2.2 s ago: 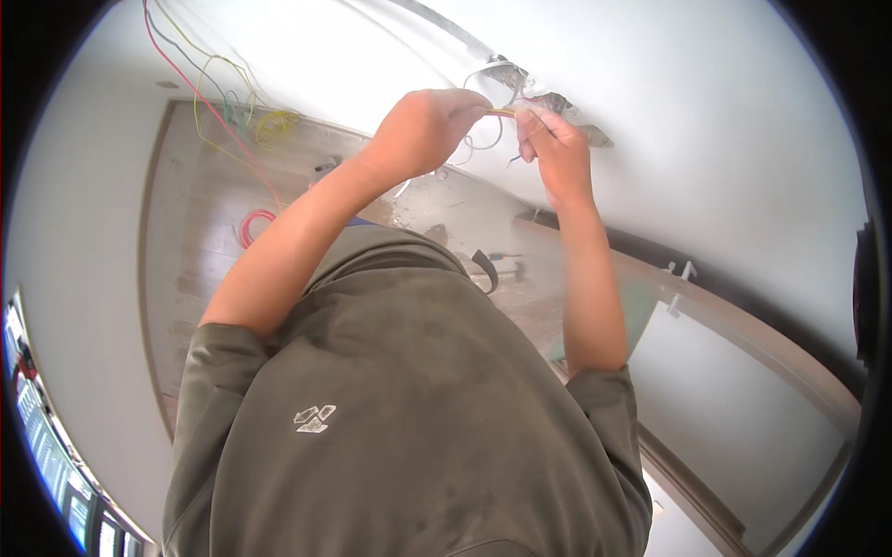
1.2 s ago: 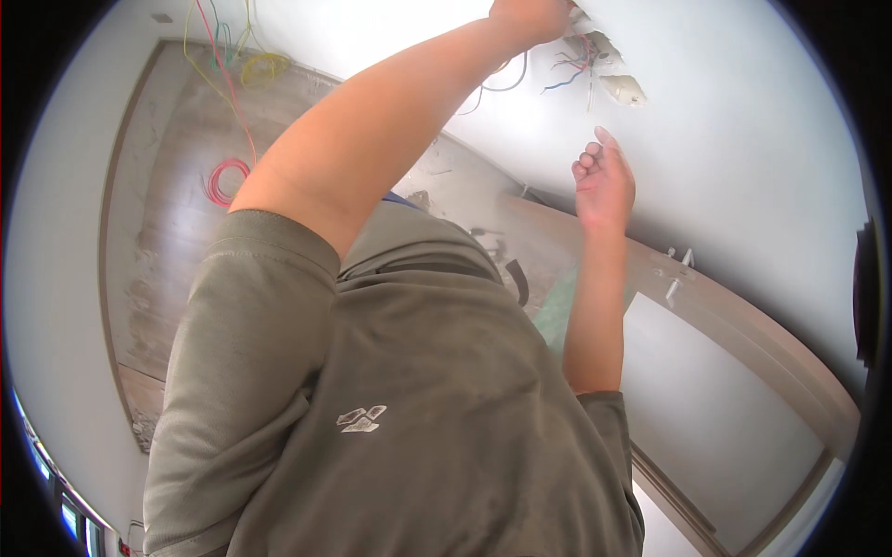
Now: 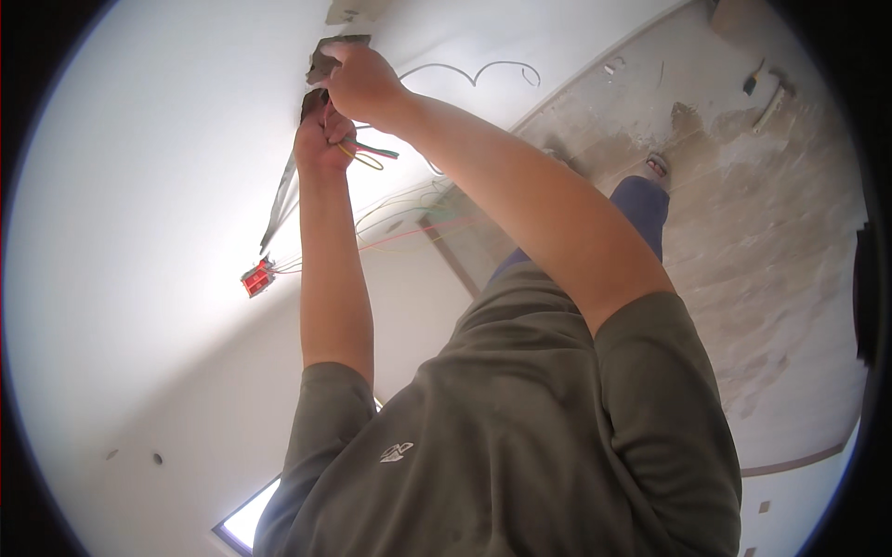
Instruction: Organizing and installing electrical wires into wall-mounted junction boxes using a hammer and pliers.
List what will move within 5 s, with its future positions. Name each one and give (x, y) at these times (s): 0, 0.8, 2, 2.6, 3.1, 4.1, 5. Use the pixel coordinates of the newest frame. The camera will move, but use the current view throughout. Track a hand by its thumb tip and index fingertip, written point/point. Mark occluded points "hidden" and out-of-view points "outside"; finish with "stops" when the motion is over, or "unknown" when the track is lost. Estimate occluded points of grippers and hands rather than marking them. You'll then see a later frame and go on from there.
bundle of red, green and yellow wires: (355, 148) (356, 150) (388, 136) (386, 136) (380, 130) (371, 142) (369, 145)
left hand: (318, 100)/(323, 93) (307, 99)/(307, 104) (346, 88)/(349, 89) (345, 96)/(348, 95) (347, 95)/(348, 90) (341, 115)/(343, 106) (345, 104)/(345, 98)
right hand: (337, 73)/(328, 54) (321, 80)/(314, 60) (344, 61)/(347, 58) (355, 61)/(353, 65) (357, 63)/(362, 69) (350, 57)/(354, 64) (346, 54)/(350, 63)

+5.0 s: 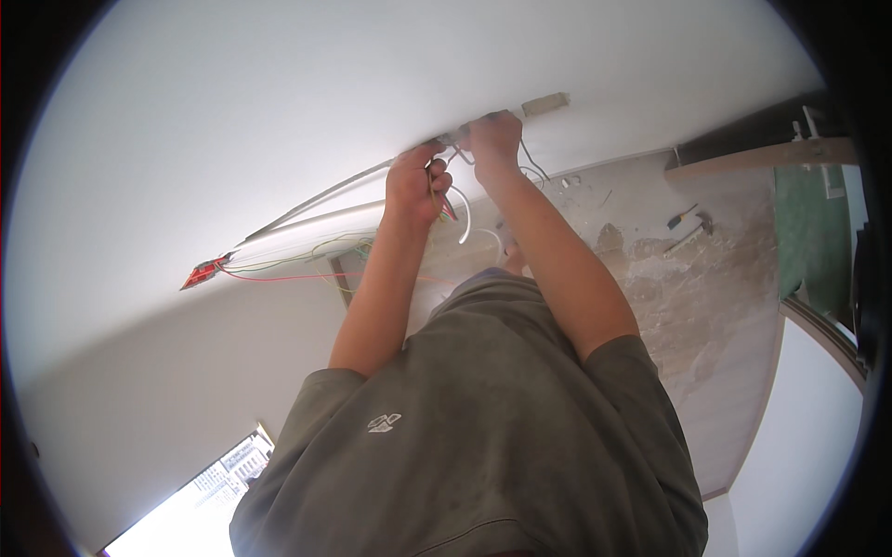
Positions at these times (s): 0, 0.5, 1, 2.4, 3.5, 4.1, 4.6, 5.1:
bundle of red, green and yellow wires: (436, 192) (433, 193) (431, 191) (427, 184) (436, 170) (496, 138) (513, 146) (509, 166)
left hand: (431, 145)/(432, 139) (429, 154)/(429, 146) (431, 153)/(431, 151) (422, 152)/(421, 157) (433, 155)/(441, 145) (435, 155)/(429, 141) (426, 144)/(439, 159) (423, 149)/(423, 151)
right hand: (468, 108)/(465, 117) (470, 107)/(468, 114) (468, 109)/(466, 114) (467, 103)/(464, 112) (480, 104)/(484, 109) (505, 127)/(497, 119) (525, 155)/(513, 153) (524, 189)/(512, 183)

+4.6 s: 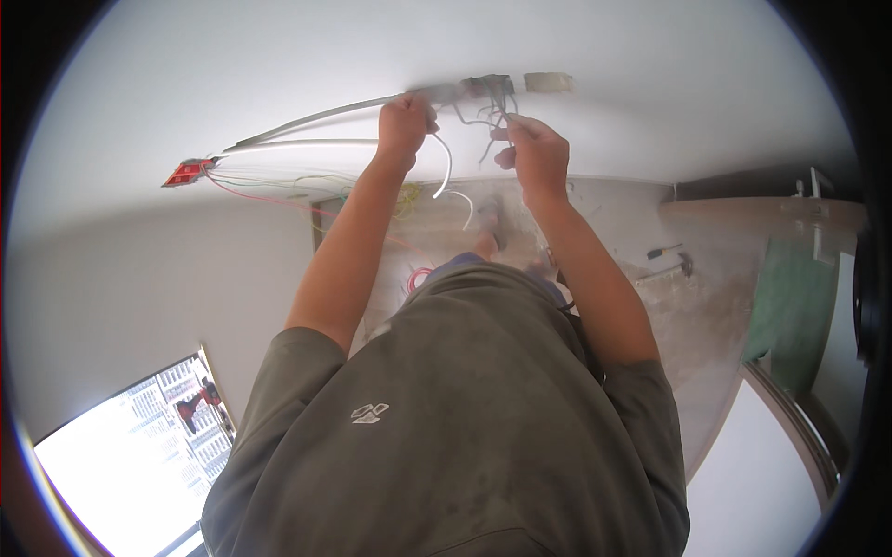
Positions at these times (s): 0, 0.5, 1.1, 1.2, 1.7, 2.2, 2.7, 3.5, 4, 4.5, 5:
bundle of red, green and yellow wires: (503, 111) (492, 129) (497, 136) (499, 135) (474, 144) (488, 134) (505, 140) (501, 127) (511, 138) stops
white sheathed cable: (341, 142) (341, 142) (341, 142) (341, 142) (341, 142) (336, 121) (321, 114) (317, 113) (312, 116) (308, 118) (321, 112)
left hand: (426, 96)/(434, 113) (422, 101)/(422, 104) (405, 92)/(410, 102) (406, 93)/(413, 100) (407, 95)/(412, 93) (397, 121)/(409, 123) (403, 99)/(419, 108) (393, 101)/(407, 108) (392, 101)/(403, 111) (379, 107)/(390, 113) (374, 107)/(385, 114)
right hand: (514, 124)/(504, 121) (504, 155)/(495, 149) (481, 179)/(482, 154) (476, 180)/(480, 154) (451, 185)/(450, 168) (498, 182)/(492, 170) (534, 193)/(526, 188) (507, 170)/(498, 168) (405, 179)/(408, 176) (405, 102)/(402, 117) (400, 104)/(398, 121)

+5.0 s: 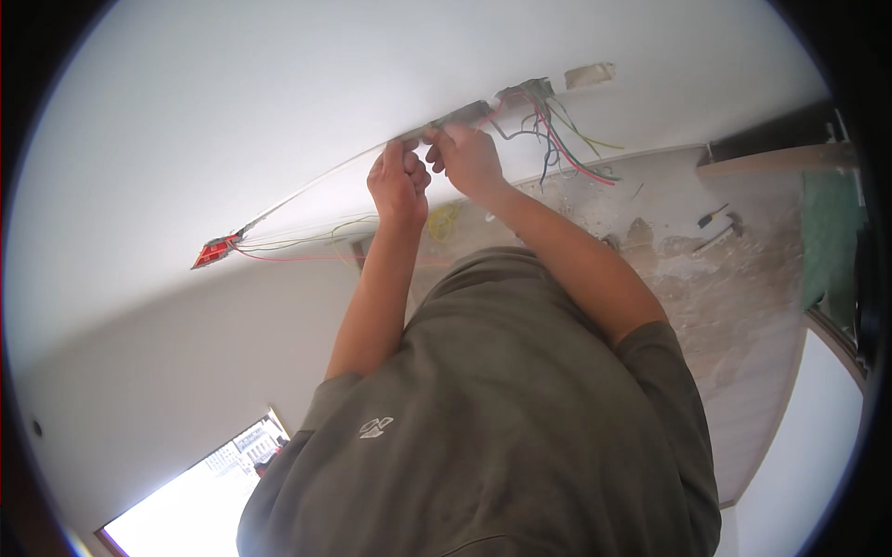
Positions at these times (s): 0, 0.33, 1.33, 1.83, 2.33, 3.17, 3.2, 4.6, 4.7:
bundle of red, green and yellow wires: (562, 145) (562, 145) (562, 145) (557, 139) (545, 126) (566, 126) (566, 127) (581, 127) (581, 127)
short blue wire: (546, 159) (546, 159) (546, 159) hidden hidden hidden hidden (571, 129) (571, 127)
left hand: (399, 142)/(414, 146) (398, 142)/(412, 145) (400, 144)/(413, 152) (515, 160)/(526, 158) (545, 155)/(542, 153) (493, 137)/(484, 122) (495, 134)/(488, 122) (550, 141)/(533, 118) (552, 131)/(533, 108)
right hand: (428, 132)/(430, 150) (428, 131)/(428, 146) (443, 183)/(450, 191) (582, 175)/(583, 155) (571, 197)/(558, 183) (551, 148)/(546, 128) (550, 145)/(545, 125) (580, 151)/(559, 152) (581, 151)/(560, 152)

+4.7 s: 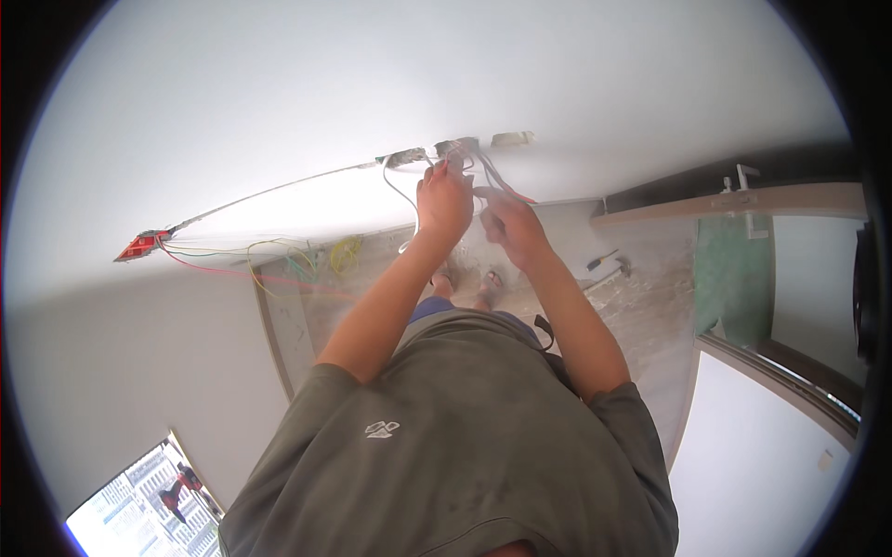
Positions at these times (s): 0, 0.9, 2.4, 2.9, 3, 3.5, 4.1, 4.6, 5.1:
short blue wire: (488, 177) (488, 182) (488, 190) (485, 192) (484, 193) (465, 161) (452, 176) (462, 170) (471, 188)
left hand: (471, 178)/(458, 157) (455, 162)/(452, 173) (460, 163)/(464, 169) (453, 159)/(457, 170) (452, 152)/(458, 166) (460, 164)/(465, 171) (444, 170)/(450, 185) (452, 191)/(466, 190) (419, 226)/(434, 217)
right hand: (493, 196)/(474, 196) (496, 200)/(479, 203) (491, 211)/(479, 217) (486, 215)/(476, 220) (485, 214)/(476, 220) (512, 239)/(507, 246) (573, 368)/(577, 366) (575, 338)/(574, 343) (573, 342)/(572, 344)

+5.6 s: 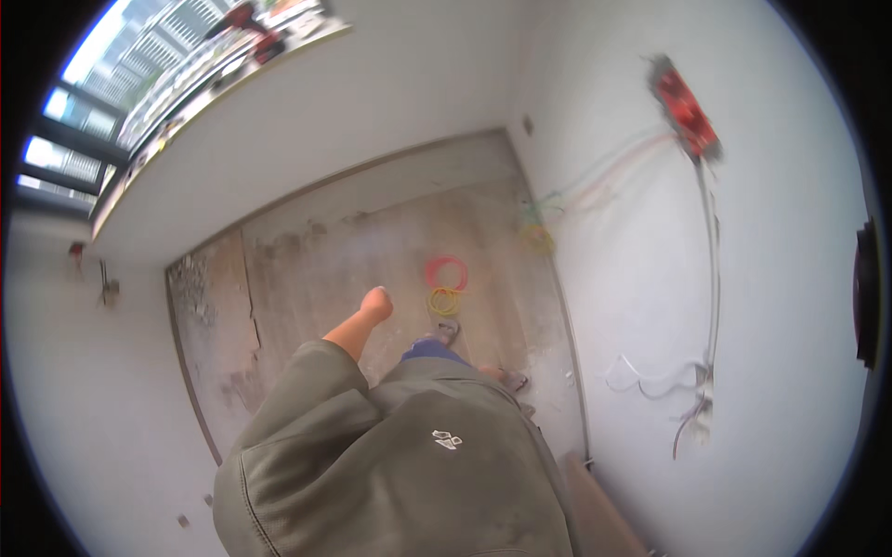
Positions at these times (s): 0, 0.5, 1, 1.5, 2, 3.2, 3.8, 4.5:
yellow-handled wire stripper pliers: hidden (161, 141) (161, 141) (161, 141) (161, 141) (385, 277) (508, 479) (637, 492)
left hand: (389, 305)/(388, 304) (371, 335)/(375, 334) (282, 297)/(284, 296) (173, 157)/(179, 158) (169, 142)/(171, 148) (362, 278)/(359, 271) (481, 444)/(474, 441) (674, 389)/(679, 393)
right hand: (542, 459)/(546, 457) (573, 368)/(574, 372) (525, 337)/(525, 342) (456, 293)/(457, 300) (434, 293)/(435, 299) (371, 253)/(437, 264) (493, 456)/(515, 464) (608, 483)/(623, 480)

